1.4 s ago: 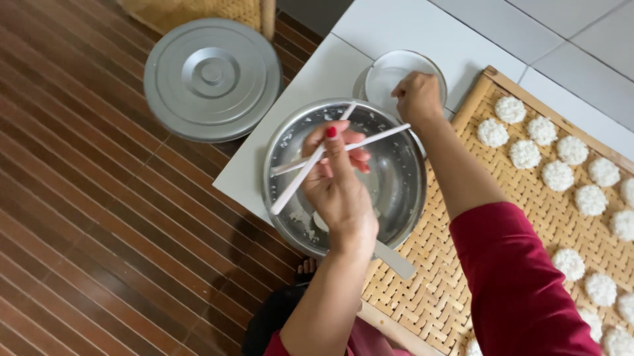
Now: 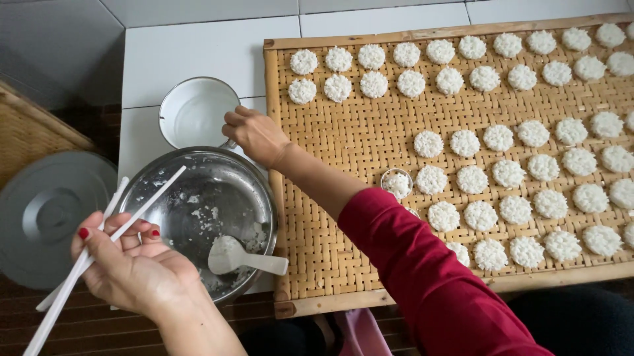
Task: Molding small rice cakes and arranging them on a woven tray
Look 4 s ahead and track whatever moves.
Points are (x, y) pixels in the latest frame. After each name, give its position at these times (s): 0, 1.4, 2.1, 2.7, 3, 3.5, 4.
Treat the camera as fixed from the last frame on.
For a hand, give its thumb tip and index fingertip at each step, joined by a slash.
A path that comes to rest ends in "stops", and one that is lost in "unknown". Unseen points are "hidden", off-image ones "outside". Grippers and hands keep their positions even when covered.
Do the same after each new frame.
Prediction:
white chopstick: (101, 247) (304, 223) (355, 224) (359, 228) (349, 210) (356, 211) (355, 213)
white chopstick: (87, 247) (324, 249) (353, 258) (456, 188) (492, 185) (441, 206) (444, 206)
left hand: (88, 229)/(90, 217) (323, 221)/(335, 221) (374, 229)/(362, 255) (364, 206)/(374, 192) (352, 199)/(358, 198) (358, 201)/(365, 206) (357, 203)/(363, 209)
right hand: (235, 133)/(234, 135) outside outside (446, 209)/(447, 186) (482, 181)/(470, 182) (434, 205)/(426, 202) (441, 209)/(436, 201)

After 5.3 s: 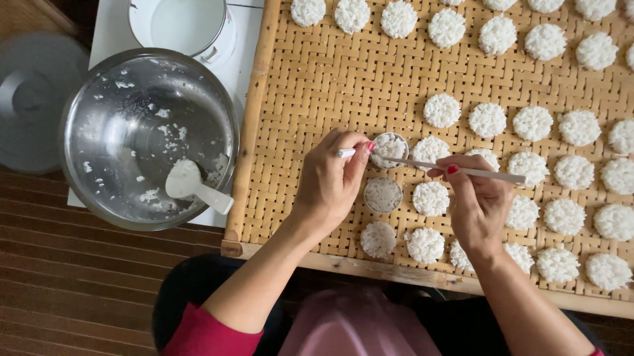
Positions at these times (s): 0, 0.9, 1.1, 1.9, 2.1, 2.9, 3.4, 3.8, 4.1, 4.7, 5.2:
white chopstick: (452, 169) (452, 167) (454, 163) (453, 161) (446, 161) (439, 167) (445, 174) (431, 177) (430, 175) (445, 176) (448, 173)
left hand: (367, 143)/(366, 146) (370, 151)/(369, 156) (370, 149)/(369, 155) (365, 151)/(368, 153) (363, 150)/(368, 151) (357, 149)/(365, 148) stops
right hand: (453, 160)/(436, 166) (455, 160)/(438, 163) (456, 159)/(439, 160) (452, 161)/(442, 153) (444, 156)/(433, 153) (440, 161)/(426, 158) (443, 166)/(429, 167) (428, 172)/(413, 170) (429, 172)/(417, 170) (444, 169)/(429, 169) (447, 167)/(433, 166)

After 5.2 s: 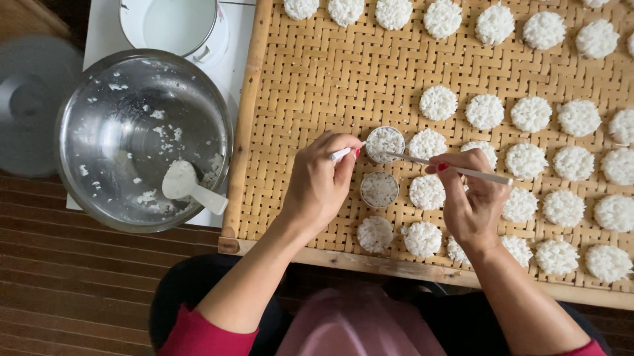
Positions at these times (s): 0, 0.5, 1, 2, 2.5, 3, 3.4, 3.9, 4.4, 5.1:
white chopstick: (447, 167) (447, 162) (450, 156) (440, 163) (440, 157) (434, 155) (444, 152) (457, 158) (414, 178) (418, 174)
right hand: (446, 161)/(431, 161) (448, 156)/(433, 153) (454, 152)/(437, 150) (440, 158)/(425, 158) (439, 154)/(426, 149) (433, 151)/(421, 146) (446, 148)/(432, 145) (457, 150)/(441, 151) (414, 177)/(402, 174) (415, 169)/(407, 171)

